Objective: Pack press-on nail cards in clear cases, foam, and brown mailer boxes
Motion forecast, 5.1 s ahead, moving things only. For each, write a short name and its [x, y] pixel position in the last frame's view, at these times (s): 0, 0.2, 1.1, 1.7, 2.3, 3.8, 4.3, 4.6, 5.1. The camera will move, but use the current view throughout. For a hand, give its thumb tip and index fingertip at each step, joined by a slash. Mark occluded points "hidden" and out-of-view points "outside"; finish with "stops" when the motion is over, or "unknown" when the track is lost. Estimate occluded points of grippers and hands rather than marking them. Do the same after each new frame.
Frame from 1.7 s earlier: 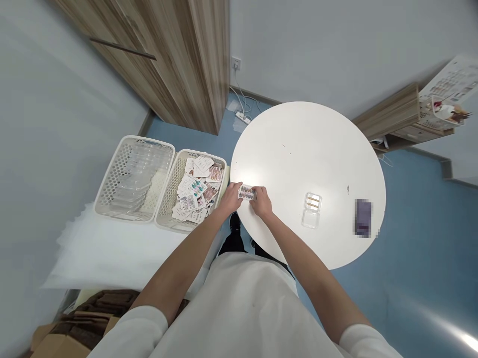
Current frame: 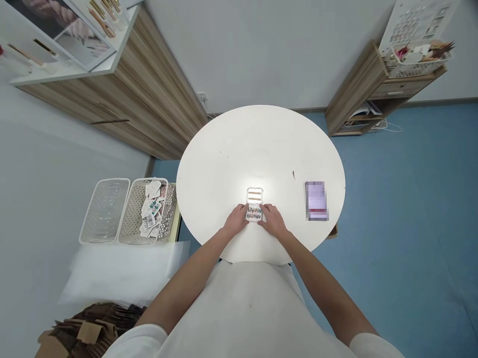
press-on nail card: [254, 213] [254, 214] [239, 228] [219, 258] [218, 262] [239, 254] [253, 230] [254, 224] [252, 216]
clear plastic hinged case: [255, 203] [255, 203] [240, 219] [221, 248] [219, 253] [239, 253] [253, 229] [253, 224] [252, 215]
left hand: [247, 222]/[251, 206] [247, 224]/[250, 205] [237, 228]/[231, 222] [208, 253]/[213, 245] [208, 255]/[218, 245] [233, 263]/[234, 246] [247, 243]/[244, 225] [249, 235]/[245, 219] [249, 227]/[246, 213]
right hand: [260, 223]/[258, 206] [260, 223]/[258, 205] [244, 238]/[249, 220] [232, 251]/[231, 240] [230, 260]/[229, 245] [244, 265]/[253, 249] [259, 240]/[263, 228] [261, 233]/[263, 220] [260, 226]/[261, 212]

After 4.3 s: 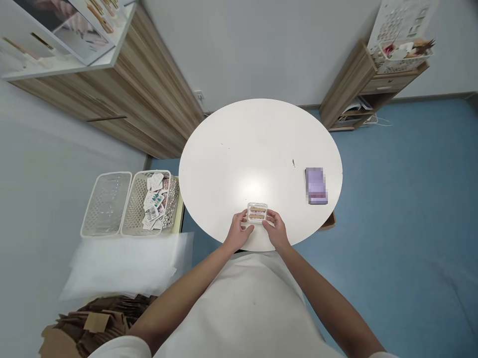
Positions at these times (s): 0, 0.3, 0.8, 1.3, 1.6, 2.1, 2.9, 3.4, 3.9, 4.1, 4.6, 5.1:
press-on nail card: [257, 214] [257, 209] [255, 202] [254, 201] [239, 200] [195, 192] stops
clear plastic hinged case: [257, 213] [257, 209] [255, 201] [254, 200] [239, 199] [195, 191] stops
left hand: [251, 226]/[247, 210] [253, 220]/[248, 206] [253, 213]/[248, 201] [246, 211]/[249, 202] [232, 210]/[234, 201] [192, 205]/[191, 195] [188, 228]/[187, 220] [160, 268]/[161, 259] [133, 292]/[132, 283] [129, 284]/[128, 276] [110, 267]/[124, 262] [119, 263]/[129, 259]
right hand: [263, 222]/[266, 212] [265, 216]/[266, 206] [263, 212]/[263, 199] [260, 211]/[262, 199] [244, 209]/[248, 197] [199, 205]/[200, 194] [205, 222]/[206, 215] [176, 250]/[177, 245] [141, 294]/[144, 288] [145, 282]/[146, 273] [130, 262]/[135, 243] [135, 278]/[122, 271]

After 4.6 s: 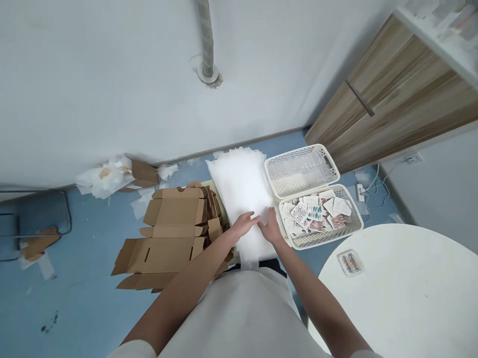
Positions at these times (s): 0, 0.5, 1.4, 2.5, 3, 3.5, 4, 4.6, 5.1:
white foam sheet: [245, 201] [245, 197] [244, 199] [330, 330] outside outside stops
left hand: [259, 218]/[256, 213] [253, 208]/[255, 211] [249, 212]/[246, 210] [311, 303]/[313, 279] outside/[371, 344] [364, 345]/[366, 317] [354, 354]/[360, 346] [344, 355]/[355, 348] [340, 284]/[348, 271]
right hand: [258, 221]/[268, 208] [247, 232]/[246, 212] [257, 216]/[254, 206] outside outside outside outside outside [362, 343]/[370, 327]

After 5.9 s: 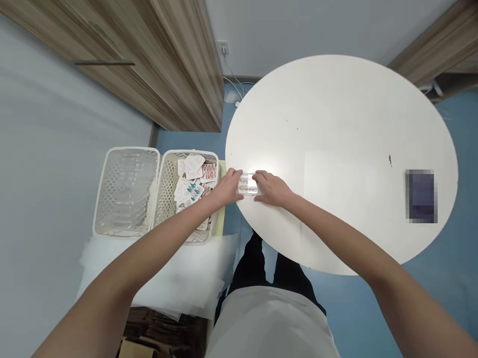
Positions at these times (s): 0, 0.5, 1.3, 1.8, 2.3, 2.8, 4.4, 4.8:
press-on nail card: [247, 185] [276, 203] [338, 247] hidden hidden hidden hidden hidden
clear plastic hinged case: [247, 184] [276, 203] [339, 247] [339, 243] [335, 245] [338, 246] [337, 243] [345, 238]
white foam sheet: [342, 207] [342, 207] [342, 207] [342, 207] [332, 219] [334, 218] [339, 219] [340, 211]
left hand: [242, 198]/[244, 173] [270, 214]/[272, 186] [326, 260]/[336, 234] [326, 257]/[334, 234] [330, 262]/[334, 235] [327, 253]/[333, 236] [324, 244]/[324, 244] [339, 249]/[336, 238]
right hand: [257, 199]/[253, 179] [283, 216]/[282, 196] [348, 260]/[343, 242] [346, 258]/[344, 240] [344, 253]/[337, 241] [352, 251]/[341, 243] [357, 251]/[339, 237] [359, 243]/[342, 228]

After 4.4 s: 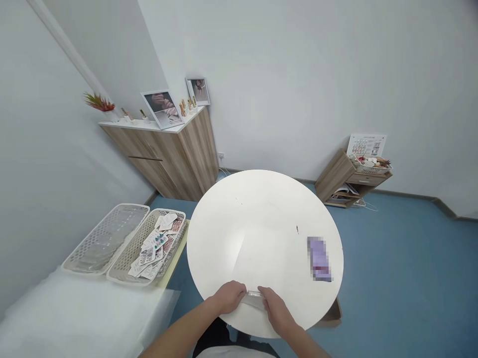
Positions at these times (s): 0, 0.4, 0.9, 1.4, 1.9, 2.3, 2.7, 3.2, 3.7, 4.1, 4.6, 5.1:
left hand: [243, 293]/[247, 297] [253, 298]/[257, 291] [252, 287]/[255, 282] [254, 315]/[263, 286] [259, 320]/[258, 306] [257, 312]/[259, 298] [252, 292]/[253, 287] [240, 281]/[234, 286] [236, 277]/[235, 279] [259, 308]/[264, 288] [257, 314]/[265, 293] [252, 319]/[265, 294]
right hand: [267, 301]/[257, 289] [268, 292]/[260, 280] [270, 286]/[264, 283] [273, 291]/[265, 284] [269, 319]/[260, 307] [273, 312]/[265, 304] [271, 294]/[266, 284] [278, 280]/[275, 274] [282, 281]/[281, 271] [279, 290]/[285, 278] [278, 294]/[281, 296] [269, 294]/[267, 285]

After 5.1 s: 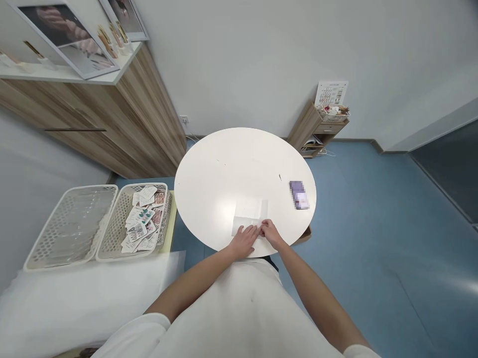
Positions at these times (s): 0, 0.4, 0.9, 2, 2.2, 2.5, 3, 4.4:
white foam sheet: [250, 219] [248, 218] [232, 220] [235, 216] [235, 216] [235, 216] [237, 232] [238, 225]
left hand: [253, 249]/[261, 230] [247, 248]/[255, 232] [224, 230]/[213, 226] [238, 228]/[238, 237] [238, 235]/[240, 229] [234, 239]/[239, 225] [233, 240]/[237, 232] [237, 239]/[234, 227]
right hand: [264, 229]/[261, 224] [262, 235]/[259, 223] [244, 234]/[242, 221] [237, 233]/[238, 226] [241, 235]/[239, 224] [240, 243]/[237, 222] [244, 251]/[238, 240] [243, 241]/[242, 226]

